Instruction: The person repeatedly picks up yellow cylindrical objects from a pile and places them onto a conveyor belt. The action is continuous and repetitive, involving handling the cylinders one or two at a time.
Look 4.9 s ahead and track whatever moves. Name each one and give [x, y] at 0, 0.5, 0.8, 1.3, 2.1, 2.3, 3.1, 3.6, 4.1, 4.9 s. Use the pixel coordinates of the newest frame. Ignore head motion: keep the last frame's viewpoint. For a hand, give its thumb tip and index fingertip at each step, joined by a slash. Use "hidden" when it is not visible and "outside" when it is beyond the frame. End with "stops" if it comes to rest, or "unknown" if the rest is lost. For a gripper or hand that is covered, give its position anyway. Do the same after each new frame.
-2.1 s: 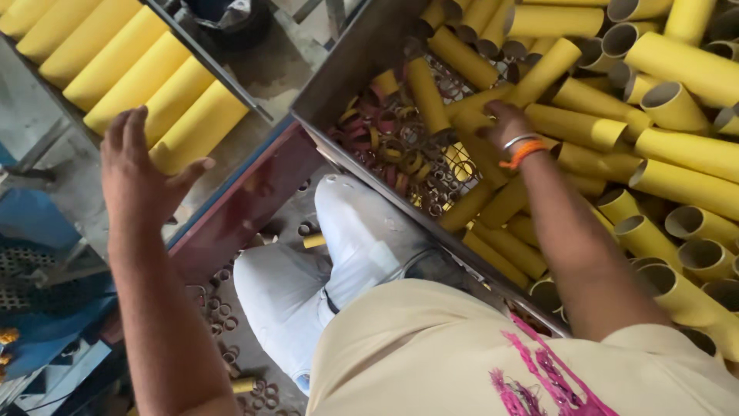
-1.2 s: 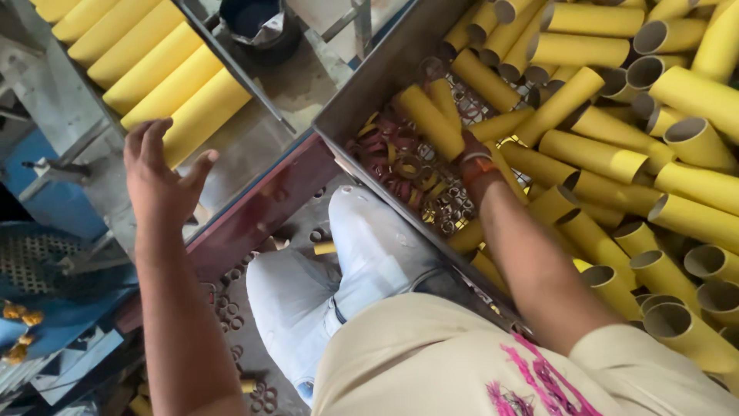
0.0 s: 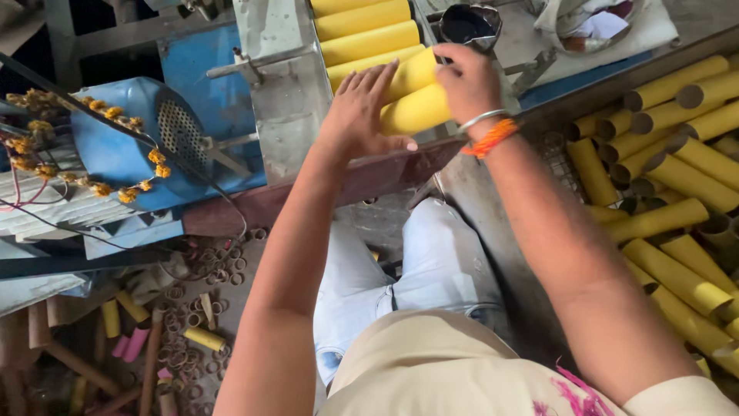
yellow cardboard tube: [413, 112] [415, 108] [394, 73] stops
yellow cardboard tube: [402, 75] [407, 77] [384, 42] stops
yellow cardboard tube: hidden hidden [584, 205] [589, 215] [599, 159] [538, 148] [388, 93] [417, 78] [367, 49] [367, 49]
yellow cardboard tube: hidden hidden hidden [569, 269] [692, 241] [606, 227] [485, 156] [406, 112] [366, 49] [366, 49]
left hand: [415, 150]/[390, 60] [400, 135]/[388, 63] [386, 125]/[372, 61] [383, 121]/[370, 69] [473, 183]/[474, 108] [503, 189]/[527, 105] [473, 200]/[489, 128] [411, 133]/[399, 71] [361, 104]/[351, 50] [364, 108]/[358, 75]
right hand: [441, 66]/[440, 47] [628, 149]/[630, 149] [553, 236]/[573, 210] [541, 228]/[549, 206] [673, 228]/[685, 171] [597, 219]/[605, 153] [528, 167]/[545, 123] [613, 215]/[623, 205] [510, 227]/[524, 196] [687, 252]/[726, 257]

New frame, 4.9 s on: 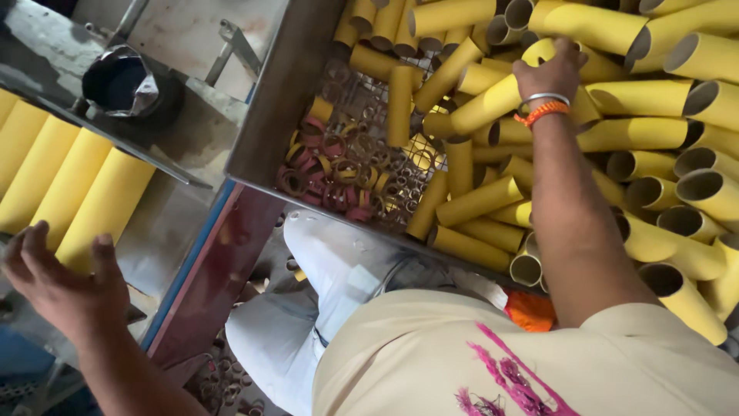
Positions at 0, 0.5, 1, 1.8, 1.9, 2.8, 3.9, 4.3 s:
yellow cardboard tube: [491, 102] [465, 123] [363, 140] [95, 186] [107, 180] [14, 158] stops
yellow cardboard tube: [460, 168] [449, 206] [469, 198] [140, 211] [154, 197] outside stops
yellow cardboard tube: [400, 106] [400, 106] [400, 106] [400, 106] [400, 106] [400, 100] [196, 131] [164, 190]
yellow cardboard tube: hidden hidden hidden hidden hidden [444, 72] [156, 89] [131, 167]
left hand: [102, 245]/[44, 238] [107, 244]/[61, 230] [104, 225]/[45, 220] [165, 237]/[31, 190] [173, 237]/[53, 191] [112, 232]/[43, 212] [70, 249]/outside [172, 227]/[77, 182]
right hand: [519, 67]/[551, 45] [435, 170]/[427, 156] [419, 173]/[421, 165] [84, 189]/[81, 170] [122, 148]/[113, 125] [418, 145]/[426, 106] [184, 53]/[162, 43] [191, 106]/[140, 111]

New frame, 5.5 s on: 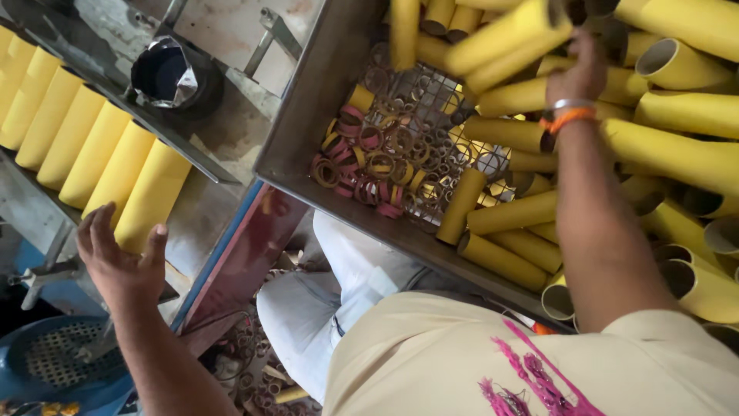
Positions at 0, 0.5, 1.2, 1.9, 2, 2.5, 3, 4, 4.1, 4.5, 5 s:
yellow cardboard tube: [517, 58] [461, 66] [153, 141] [97, 169] stops
yellow cardboard tube: [514, 98] [475, 96] [191, 180] [148, 193] stops
yellow cardboard tube: [497, 37] [429, 53] [429, 53] [429, 53] [429, 53] [429, 53] [426, 51] [127, 166] [121, 181] [139, 183] [72, 184]
yellow cardboard tube: hidden hidden hidden [424, 131] [426, 135] [443, 110] [427, 95] [168, 207] [155, 213] [173, 200] [124, 201]
yellow cardboard tube: hidden hidden hidden [540, 36] [540, 36] [555, 15] [497, 21] [497, 21] [497, 21] [497, 21] [492, 28]
left hand: [165, 230]/[115, 217] [164, 226]/[115, 214] [122, 254]/[30, 221] [159, 222]/[86, 197] [160, 223]/[93, 198] [154, 226]/[101, 210] [145, 219]/[86, 207] [111, 259]/[9, 238] [155, 247]/[35, 215] [177, 230]/[103, 197] [147, 234]/[90, 217]
right hand: [558, 63]/[573, 38] [511, 52]/[527, 29] [139, 117]/[114, 95] [453, 141]/[464, 138] [455, 166]/[448, 147] [483, 58]/[494, 35] [447, 45]/[455, 2] [133, 138]/[101, 121] [110, 161]/[85, 150] [294, 84]/[297, 77] [466, 87]/[479, 76]

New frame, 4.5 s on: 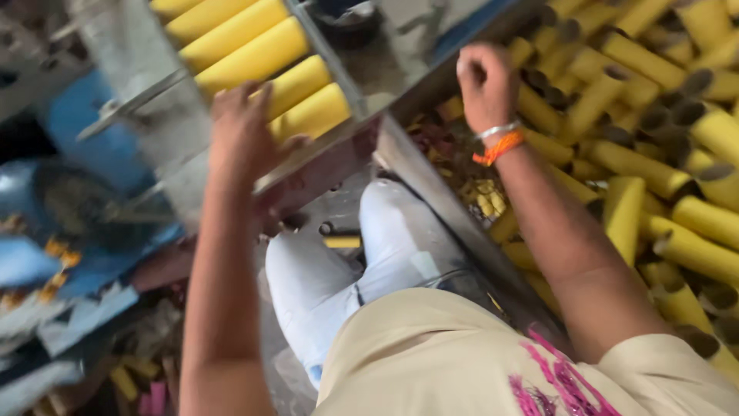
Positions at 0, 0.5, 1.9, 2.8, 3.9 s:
yellow cardboard tube: [289, 88] [247, 60] stops
yellow cardboard tube: [309, 116] [272, 96] stops
yellow cardboard tube: [595, 102] [588, 104] [585, 20] [261, 106] [244, 78]
yellow cardboard tube: hidden [517, 148] [590, 125] [383, 133] [266, 107]
left hand: [305, 141]/[268, 83] [278, 133]/[248, 94] [347, 134]/[315, 59] [300, 120]/[255, 74] [224, 126]/[184, 83]
right hand: [461, 67]/[465, 63] [542, 142]/[555, 138] [631, 76]/[654, 10] [420, 103]/[437, 69] [516, 177]/[520, 155]

